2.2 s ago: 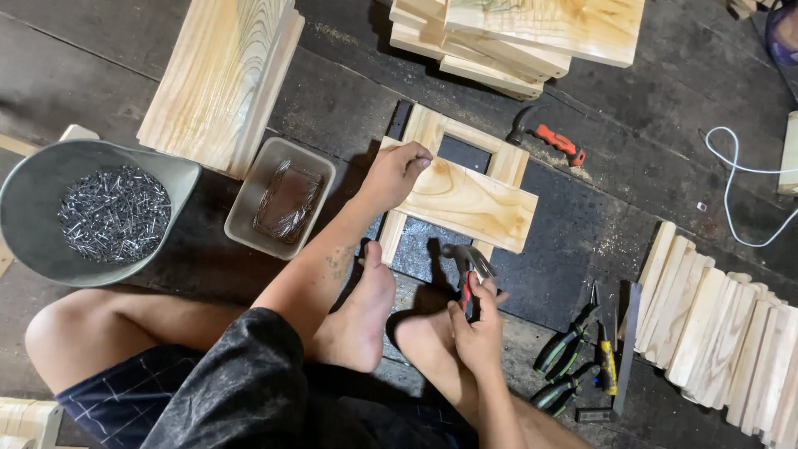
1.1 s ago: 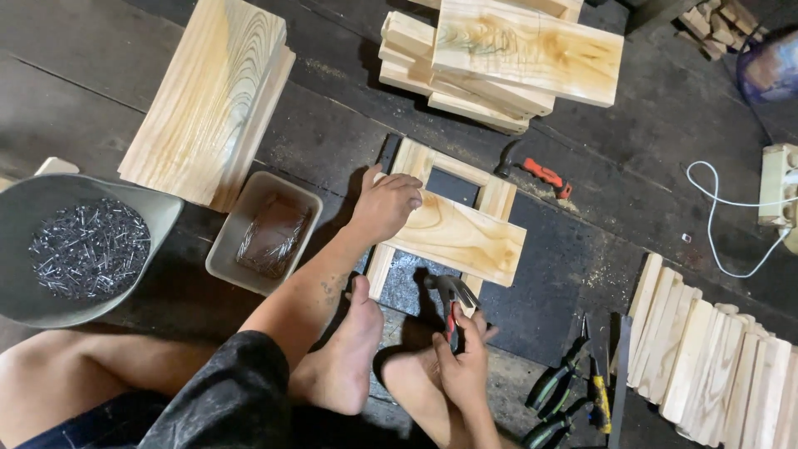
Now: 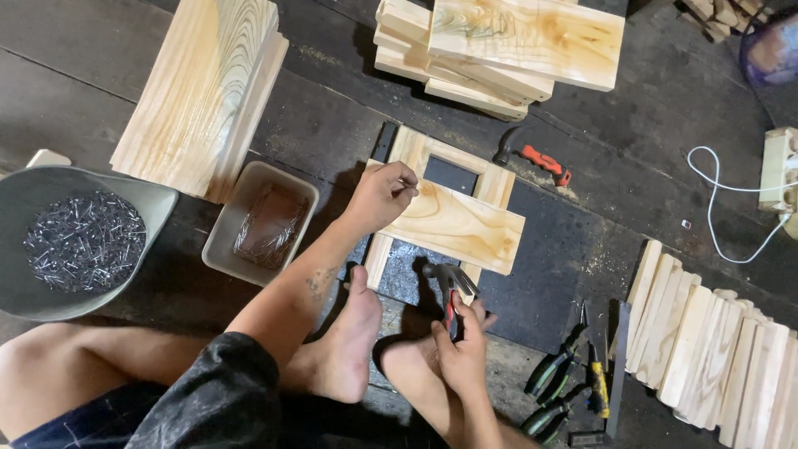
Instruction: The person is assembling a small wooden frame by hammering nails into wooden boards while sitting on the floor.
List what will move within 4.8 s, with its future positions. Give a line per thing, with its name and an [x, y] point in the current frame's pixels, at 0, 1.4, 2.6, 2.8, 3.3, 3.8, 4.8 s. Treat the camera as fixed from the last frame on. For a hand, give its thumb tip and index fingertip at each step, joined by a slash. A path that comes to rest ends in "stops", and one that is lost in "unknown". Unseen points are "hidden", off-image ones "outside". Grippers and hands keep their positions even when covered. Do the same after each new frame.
claw hammer with red and grey handle: [451, 299] [450, 299] [446, 223] [432, 222] [442, 217] stops
right hand: [437, 328]/[450, 298] [436, 328]/[448, 296] [434, 250]/[444, 224] [424, 248]/[430, 221] [433, 245]/[442, 221] stops

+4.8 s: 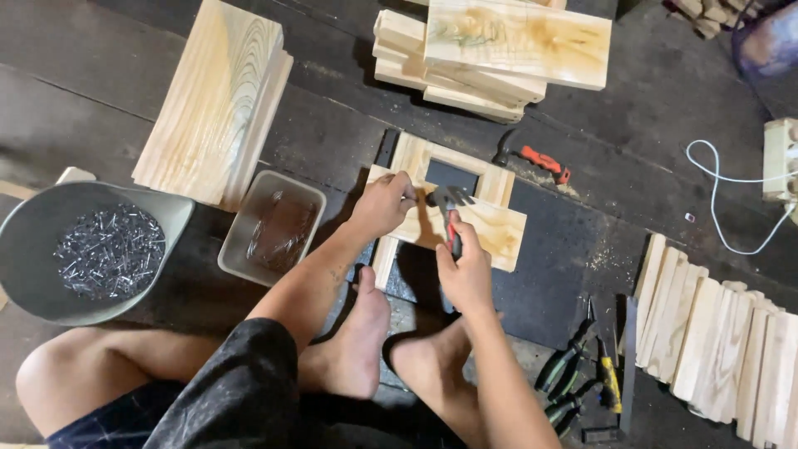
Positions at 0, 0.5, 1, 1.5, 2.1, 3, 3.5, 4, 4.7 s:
claw hammer with red and grey handle: [450, 220] [501, 259] [507, 259] [503, 257] [489, 254] [476, 258] [443, 236] [437, 232] [477, 250]
small steel nail: hidden hidden hidden hidden [394, 202] [409, 209] [407, 210] stops
left hand: [412, 204]/[406, 194] [300, 230]/[301, 221] [289, 238]/[292, 232] [317, 224]/[315, 217] [399, 207]/[399, 202] [418, 213]/[411, 210] [412, 216]/[406, 212] [407, 215]/[405, 208] [386, 219]/[392, 205]
right hand: [441, 247]/[448, 225] [487, 283]/[504, 260] [490, 285]/[511, 258] [486, 282]/[507, 255] [472, 281]/[492, 255] [456, 287]/[476, 264] [432, 265]/[444, 237] [429, 259]/[435, 232] [463, 279]/[476, 257]

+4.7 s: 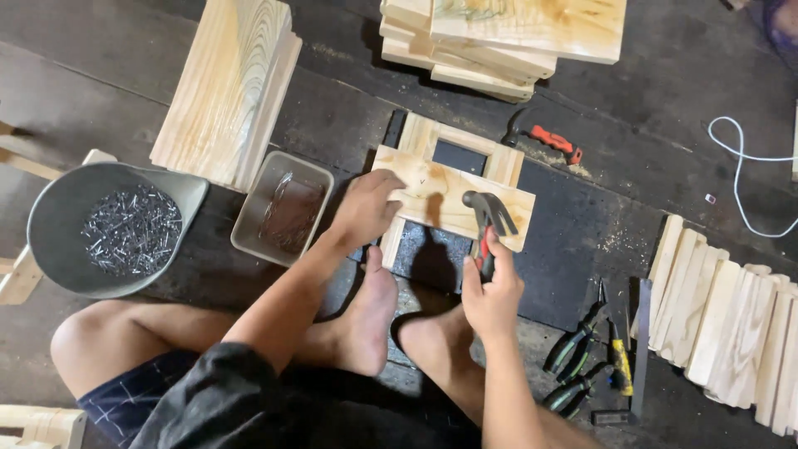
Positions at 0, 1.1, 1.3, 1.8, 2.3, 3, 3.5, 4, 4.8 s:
claw hammer with red and grey handle: [485, 231] [543, 241] [557, 246] [550, 247] [541, 246] [538, 245] [535, 243] [534, 241] [513, 230]
left hand: [397, 203]/[403, 189] [403, 195]/[406, 196] [494, 200]/[493, 197] [490, 191]/[488, 187] [481, 201]/[487, 197] [486, 204]/[488, 200] [482, 202]/[484, 204] [483, 206]/[484, 204] [479, 202]/[484, 198]
right hand: [472, 261]/[485, 238] [521, 263]/[544, 247] [525, 267]/[553, 254] [520, 264]/[552, 249] [515, 265]/[541, 254] [512, 265]/[537, 254] [513, 264]/[538, 251] [511, 264]/[536, 249] [498, 256]/[510, 233]

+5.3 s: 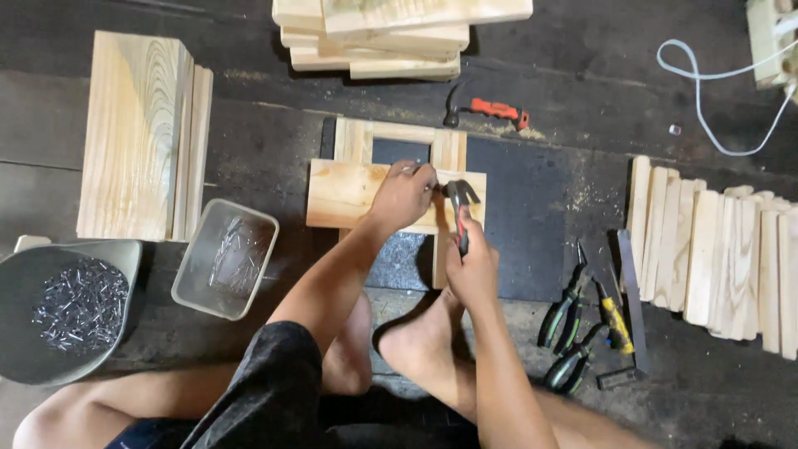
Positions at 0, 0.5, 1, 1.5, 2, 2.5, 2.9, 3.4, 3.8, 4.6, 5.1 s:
claw hammer with red and grey handle: [460, 215] [484, 210] [486, 212] [490, 213] [488, 213] [489, 215] [488, 216] [491, 217] [489, 214] [466, 219] [482, 217]
small steel nail: hidden hidden hidden [373, 217] [412, 213] [433, 202] [433, 202] [435, 198] [436, 197] [443, 197] [446, 215]
left hand: [428, 191]/[428, 184] [226, 245]/[229, 244] [233, 252]/[228, 253] [382, 219]/[377, 207] [409, 216]/[397, 215] [435, 207]/[423, 203] [433, 207]/[418, 207] [435, 206]/[419, 209] [437, 206]/[426, 206] [435, 197]/[428, 204] [439, 192]/[431, 173]
right hand: [451, 243]/[457, 216] [467, 236]/[484, 216] [467, 235]/[488, 214] [475, 234]/[496, 212] [476, 233]/[496, 211] [471, 240]/[492, 218] [470, 241]/[492, 219] [472, 242]/[493, 222] [469, 243]/[489, 220] [458, 248]/[463, 222] [469, 247]/[482, 221]

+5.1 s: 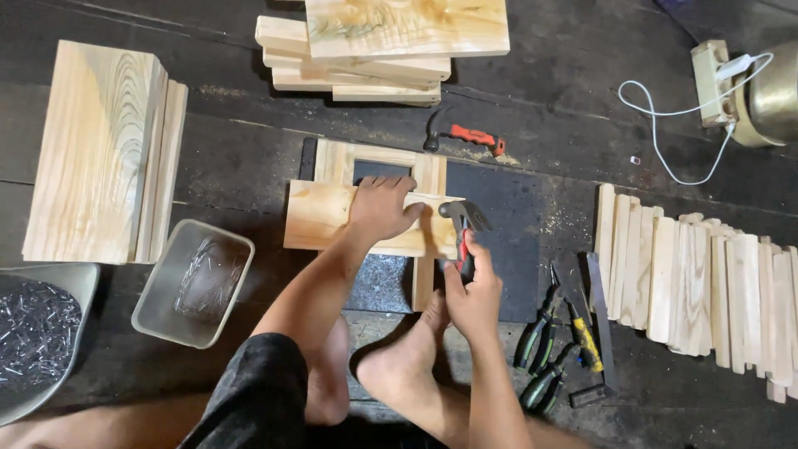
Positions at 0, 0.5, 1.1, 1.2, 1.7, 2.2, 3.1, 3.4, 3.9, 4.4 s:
claw hammer with red and grey handle: [464, 236] [462, 231] [448, 240] [448, 236] [455, 238] [457, 237] [452, 243] [465, 247] [465, 253] [441, 247]
left hand: [419, 206]/[411, 186] [406, 192]/[398, 193] [404, 195]/[400, 195] [406, 200]/[397, 198] [405, 198]/[401, 199] [407, 191]/[403, 190] [403, 192]/[398, 190] [404, 188]/[400, 188] [408, 187]/[404, 186] [405, 184]/[404, 176]
right hand: [450, 265]/[463, 240] [450, 263]/[461, 240] [439, 269]/[444, 251] [440, 264]/[444, 242] [442, 266]/[447, 250] [445, 259]/[448, 255] [437, 275]/[449, 249] [446, 272]/[463, 250] [450, 279]/[458, 266] [432, 280]/[440, 252]

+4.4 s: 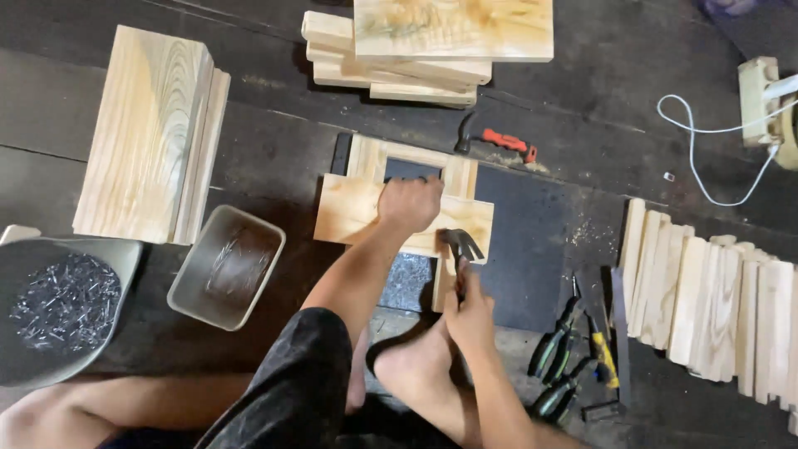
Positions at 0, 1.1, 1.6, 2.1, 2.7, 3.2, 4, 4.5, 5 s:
claw hammer with red and grey handle: [460, 259] [386, 213] [389, 212] [390, 214] [397, 210] [391, 187] [362, 185] [353, 180] [397, 196]
left hand: [428, 196]/[427, 188] [348, 172]/[334, 176] [352, 171]/[336, 175] [353, 176]/[337, 179] [351, 178]/[335, 181] [341, 176]/[340, 172] [335, 185]/[341, 180] [339, 186]/[341, 180] [344, 178]/[342, 180]
right hand: [448, 291]/[458, 265] [384, 245]/[389, 224] [389, 240]/[392, 215] [391, 244]/[388, 220] [394, 246]/[396, 222] [413, 213]/[395, 187] [389, 198]/[375, 191] [381, 192]/[368, 186] [400, 230]/[396, 194]

